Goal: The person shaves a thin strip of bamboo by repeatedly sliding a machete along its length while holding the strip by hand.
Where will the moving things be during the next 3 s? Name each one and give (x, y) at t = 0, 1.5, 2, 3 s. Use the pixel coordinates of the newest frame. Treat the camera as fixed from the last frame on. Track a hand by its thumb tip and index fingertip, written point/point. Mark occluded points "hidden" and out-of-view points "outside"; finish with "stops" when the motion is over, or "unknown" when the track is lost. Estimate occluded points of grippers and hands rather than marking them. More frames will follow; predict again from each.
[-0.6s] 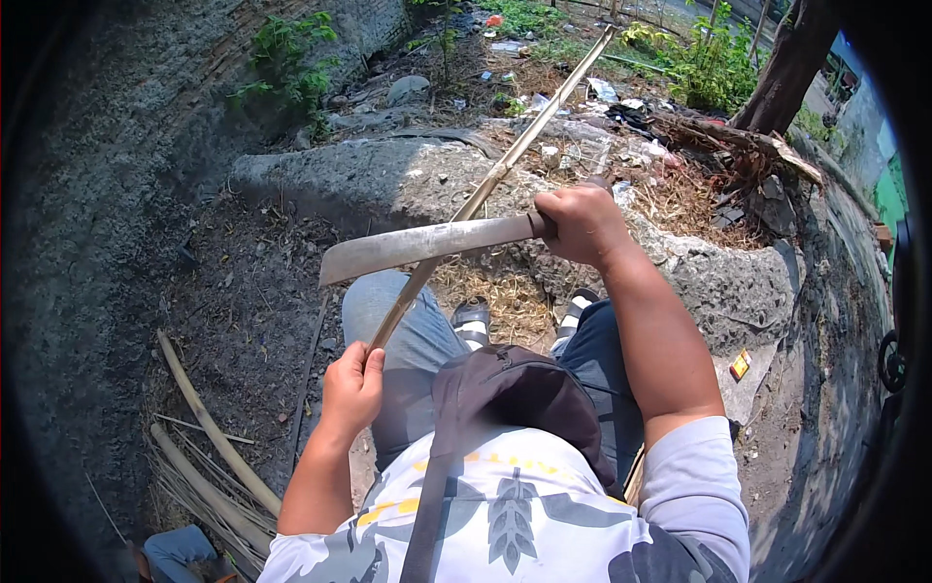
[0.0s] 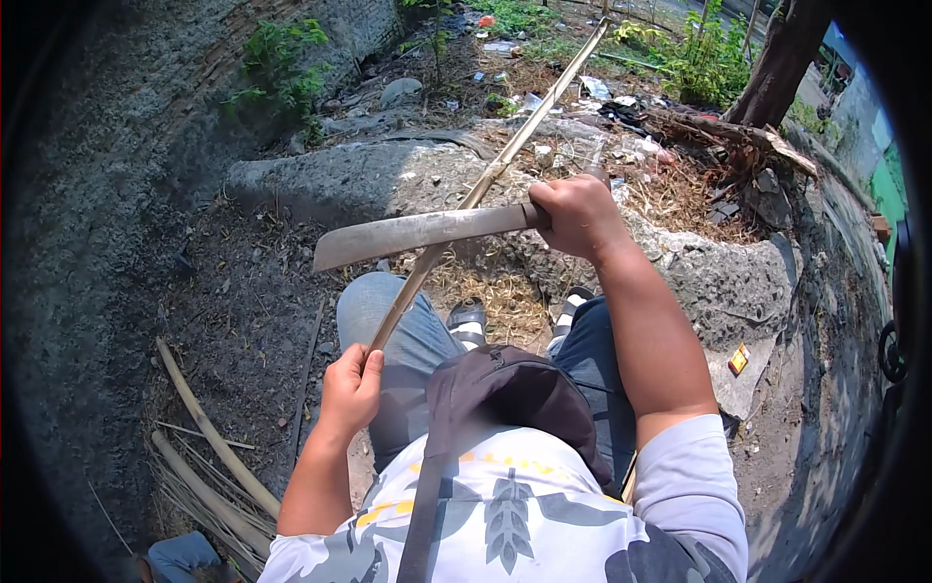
machete with dark handle: (449, 226) (445, 209) (459, 172) (440, 259)
long thin bamboo strip: (484, 184) (475, 180) (457, 185) (469, 184)
left hand: (379, 352)/(375, 366) (387, 344)/(393, 364) stops
right hand: (544, 218)/(547, 209) (537, 213)/(542, 208) (550, 202)/(552, 199) (516, 220)/(519, 216)

